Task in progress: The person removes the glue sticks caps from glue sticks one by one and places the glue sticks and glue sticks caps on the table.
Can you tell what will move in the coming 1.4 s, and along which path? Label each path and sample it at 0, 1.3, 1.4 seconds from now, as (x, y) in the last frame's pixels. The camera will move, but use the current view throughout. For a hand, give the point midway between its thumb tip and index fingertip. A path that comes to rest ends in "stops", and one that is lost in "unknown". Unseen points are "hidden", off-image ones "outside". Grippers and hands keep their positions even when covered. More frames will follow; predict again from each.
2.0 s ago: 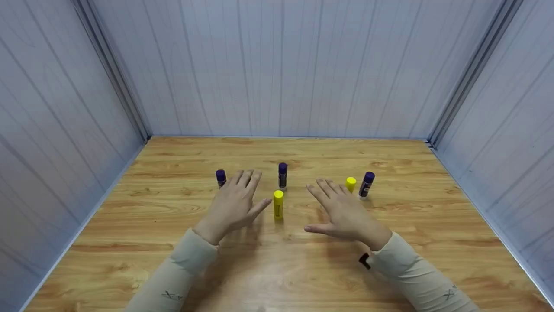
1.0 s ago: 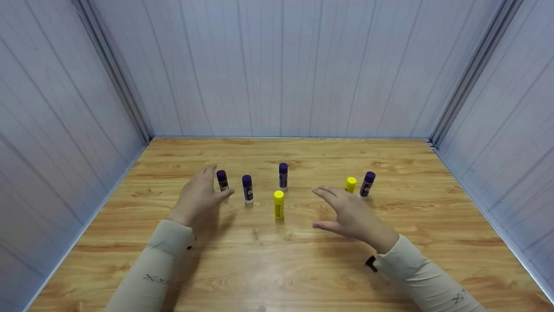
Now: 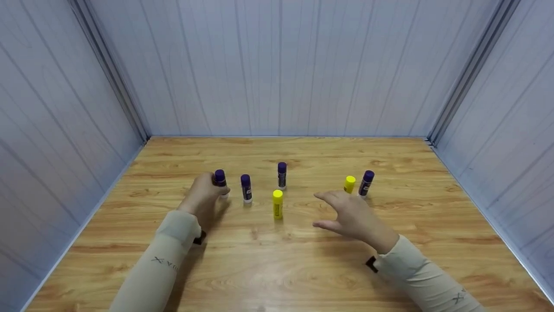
purple glue stick: (221, 184) (234, 166) (241, 167)
purple glue stick cap: (219, 174) (238, 155) (246, 156)
left hand: (223, 185) (235, 168) (241, 169)
right hand: (311, 208) (319, 184) (319, 183)

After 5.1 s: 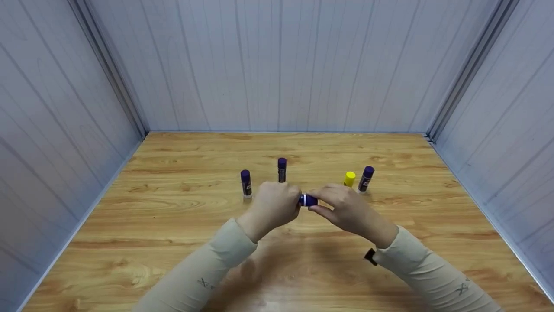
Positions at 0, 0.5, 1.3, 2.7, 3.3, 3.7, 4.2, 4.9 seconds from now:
purple glue stick: (299, 200) (273, 187) (272, 189) (273, 191) (283, 194) (293, 217) (288, 242) (285, 249)
purple glue stick cap: (312, 200) (334, 190) (319, 215) (315, 255) stops
left hand: (288, 199) (263, 189) (267, 194) (285, 196) (286, 196) (295, 219) (288, 241) (283, 248)
right hand: (306, 200) (329, 190) (314, 215) (314, 254) stops

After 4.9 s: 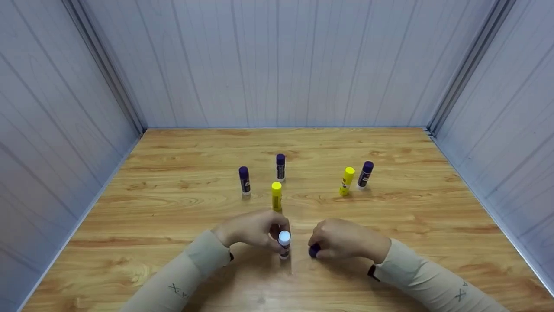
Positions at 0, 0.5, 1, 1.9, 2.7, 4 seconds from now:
yellow glue stick: (277, 198) (277, 198) (277, 198) (277, 198) (276, 196) (277, 182)
yellow glue stick cap: (277, 186) (277, 186) (277, 186) (277, 186) (276, 186) (280, 172)
left hand: (282, 245) (282, 244) (276, 223) (276, 183) (277, 197) (279, 185)

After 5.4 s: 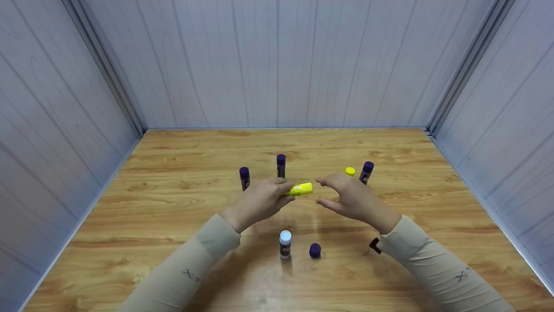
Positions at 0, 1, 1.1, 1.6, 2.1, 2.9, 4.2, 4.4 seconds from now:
yellow glue stick: (293, 191) (297, 189) (298, 188) (297, 190) (297, 193) (278, 190) (277, 185) (275, 182)
yellow glue stick cap: (306, 188) (309, 189) (309, 188) (307, 190) (307, 193) (325, 192) (316, 210) (314, 214)
left hand: (293, 193) (294, 188) (292, 187) (285, 186) (287, 191) (271, 191) (279, 191) (280, 190)
right hand: (313, 190) (303, 190) (301, 190) (299, 191) (300, 195) (318, 192) (312, 210) (311, 215)

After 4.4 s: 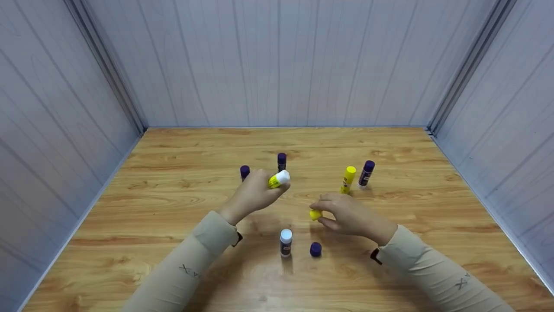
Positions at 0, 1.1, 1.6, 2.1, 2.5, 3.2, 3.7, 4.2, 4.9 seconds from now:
yellow glue stick: (276, 181) (276, 176) (280, 181) (286, 196) (287, 208) (285, 223) stops
yellow glue stick cap: (315, 213) (312, 232) stops
left hand: (281, 189) (284, 180) (283, 181) (291, 194) (289, 209) (283, 223) (282, 223) (278, 205) (269, 167)
right hand: (312, 213) (309, 232) stops

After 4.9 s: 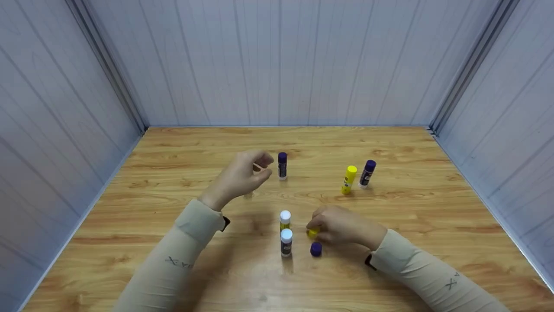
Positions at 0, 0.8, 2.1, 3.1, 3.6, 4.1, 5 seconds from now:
purple glue stick: (246, 178) (246, 178) (246, 178) (246, 170) (259, 163) (273, 161) (296, 176)
left hand: (270, 166) (251, 161) (247, 180) (248, 173) (260, 169) (274, 165) (292, 178)
right hand: (309, 233) (309, 233) (309, 233) (309, 232) (309, 231) (311, 222) (313, 180)

